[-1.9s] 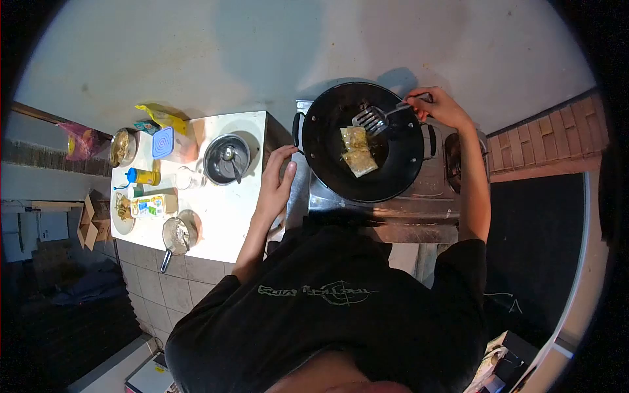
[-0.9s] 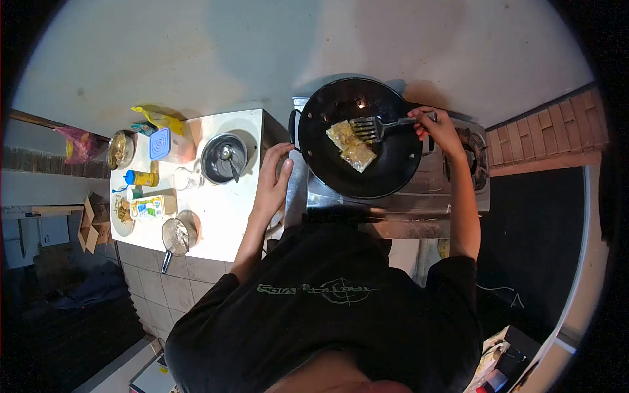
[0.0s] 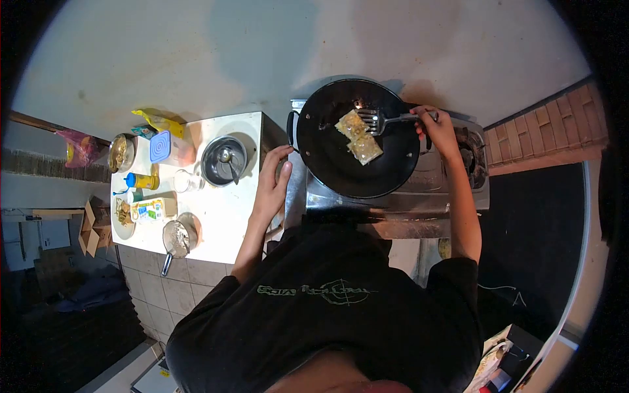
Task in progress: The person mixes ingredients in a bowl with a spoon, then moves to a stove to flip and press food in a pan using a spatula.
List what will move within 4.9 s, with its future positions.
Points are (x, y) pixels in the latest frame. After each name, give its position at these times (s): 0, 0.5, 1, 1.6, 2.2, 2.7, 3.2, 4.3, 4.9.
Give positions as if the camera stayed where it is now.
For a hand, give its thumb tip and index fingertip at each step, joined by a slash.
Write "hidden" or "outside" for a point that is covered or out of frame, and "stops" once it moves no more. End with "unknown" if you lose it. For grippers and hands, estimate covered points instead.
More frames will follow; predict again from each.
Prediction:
slotted metal spatula: (386, 121) (391, 122) (391, 111) (407, 123) (407, 136) (384, 126) (408, 114) (413, 175) (401, 148)
square fried pastry parcel: (352, 126) (355, 128) (360, 125) (359, 133) (359, 133) (350, 132) (346, 138) stops
black stove knob: hidden hidden hidden hidden hidden hidden hidden (362, 224) (335, 219)
left hand: (291, 164)/(292, 151) (290, 162)/(293, 151) (292, 164)/(291, 152) (291, 163)/(292, 151) (299, 171)/(301, 159) (294, 173)/(295, 161) (299, 188)/(299, 176) (351, 234)/(353, 230) (333, 220)/(337, 220)
right hand: (419, 110)/(412, 113) (422, 98)/(416, 106) (411, 104)/(410, 105) (442, 118)/(436, 123) (425, 135)/(427, 133) (404, 120)/(405, 121) (437, 126)/(432, 126) (446, 180)/(439, 191) (432, 158)/(428, 168)

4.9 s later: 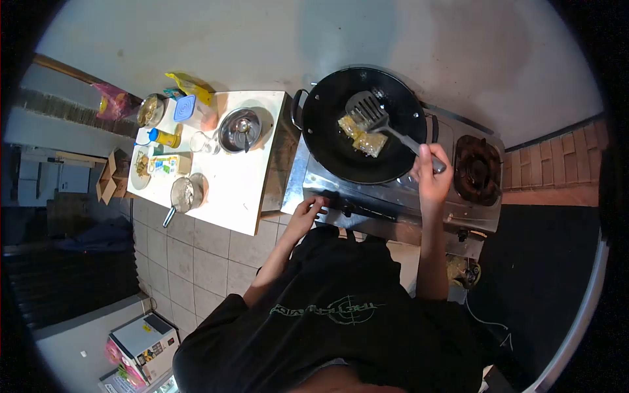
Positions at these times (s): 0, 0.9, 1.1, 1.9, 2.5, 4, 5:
slotted metal spatula: (391, 131) (417, 203) (424, 213) (416, 213) (414, 214) (420, 125) (401, 135)
black stove knob: (326, 199) (337, 204) (339, 204) (329, 204) hidden (336, 206) (336, 206)
left hand: (322, 199)/(328, 201) (353, 217)/(345, 209) (348, 212)/(341, 209) (337, 208)/(335, 213) (324, 223)/(327, 230) (306, 187)/(300, 189) (306, 187)/(299, 192)
right hand: (423, 147)/(419, 157) (418, 226)/(416, 217) (418, 231)/(419, 224) (411, 230)/(412, 221) (417, 225)/(407, 227) (466, 149)/(455, 154) (438, 144)/(428, 157)

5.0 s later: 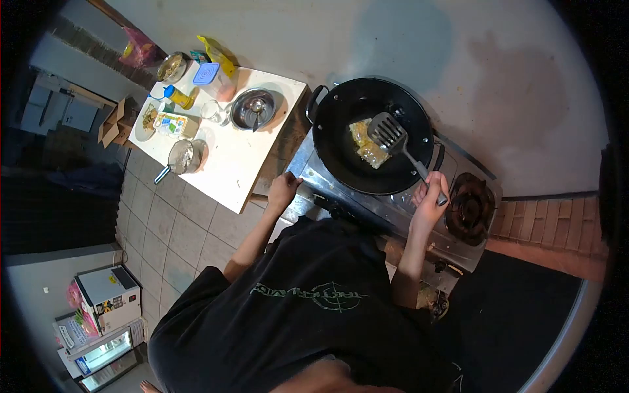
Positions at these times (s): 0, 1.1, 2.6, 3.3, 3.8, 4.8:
slotted metal spatula: (407, 154) (412, 158) (428, 163) (429, 162) (430, 158) (423, 159)
left hand: (302, 179)/(295, 183) (303, 210)/(308, 216) (328, 186)/(335, 192) (332, 185)/(336, 191) (322, 190)/(327, 195) (318, 197)/(324, 202)
right hand: (439, 173)/(427, 182) (449, 169)/(439, 180) (454, 172)/(442, 185) (456, 173)/(445, 184) (453, 171)/(442, 182) (437, 173)/(430, 181)

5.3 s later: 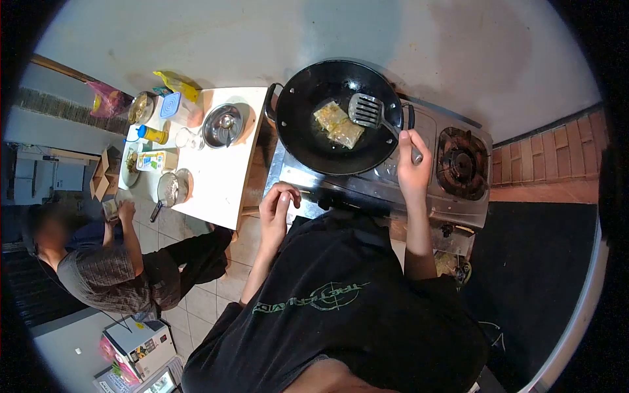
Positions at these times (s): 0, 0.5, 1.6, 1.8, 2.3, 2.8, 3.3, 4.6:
slotted metal spatula: (385, 123) (380, 117) (368, 90) (367, 87) (363, 88) (364, 90) (371, 90) (375, 89)
left hand: (288, 191)/(297, 196) (287, 194)/(296, 198) (275, 213)/(285, 209) (276, 215)/(285, 207) (280, 211)/(289, 203) (283, 208)/(293, 199) (284, 208)/(293, 199) (288, 203)/(299, 195)
right hand: (405, 132)/(401, 144) (398, 105)/(401, 112) (371, 64)/(376, 76) (372, 64)/(378, 77) (372, 66)/(380, 78) (372, 68)/(377, 76) (375, 68)/(378, 78) (379, 70)/(378, 73)

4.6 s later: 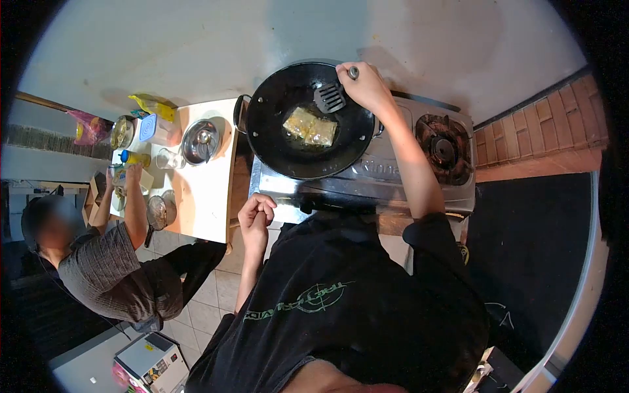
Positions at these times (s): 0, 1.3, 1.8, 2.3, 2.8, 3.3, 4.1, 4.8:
slotted metal spatula: (338, 88) (334, 92) (332, 94) (345, 94) (347, 118) (344, 129) (338, 126) (320, 91)
left hand: (265, 213)/(274, 205) (261, 216)/(269, 208) (259, 220)/(266, 211) (253, 227)/(259, 220) (246, 245)/(250, 238) (249, 249)/(256, 239) (245, 230)/(253, 220) (225, 203)/(230, 195)
right hand: (340, 69)/(340, 71) (339, 69)/(342, 77) (336, 70)/(342, 77) (378, 80)/(372, 88) (388, 127)/(378, 126) (384, 138)/(376, 144) (382, 125)/(369, 135) (324, 73)/(334, 85)

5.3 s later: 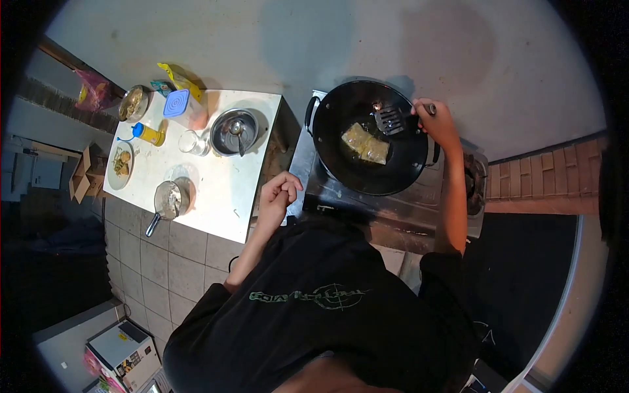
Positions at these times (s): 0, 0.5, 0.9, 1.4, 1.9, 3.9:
slotted metal spatula: (404, 117) (400, 116) (396, 112) (400, 112) (392, 106) (376, 95)
left hand: (288, 194)/(300, 189) (292, 180)/(304, 175) (285, 183)/(296, 176) (285, 183)/(296, 177) (286, 184)/(297, 177) (289, 175)/(300, 167)
right hand: (417, 100)/(417, 114) (416, 99)/(418, 113) (415, 97)/(416, 112) (415, 95)/(416, 110) (410, 90)/(412, 103) (392, 80)/(396, 95)

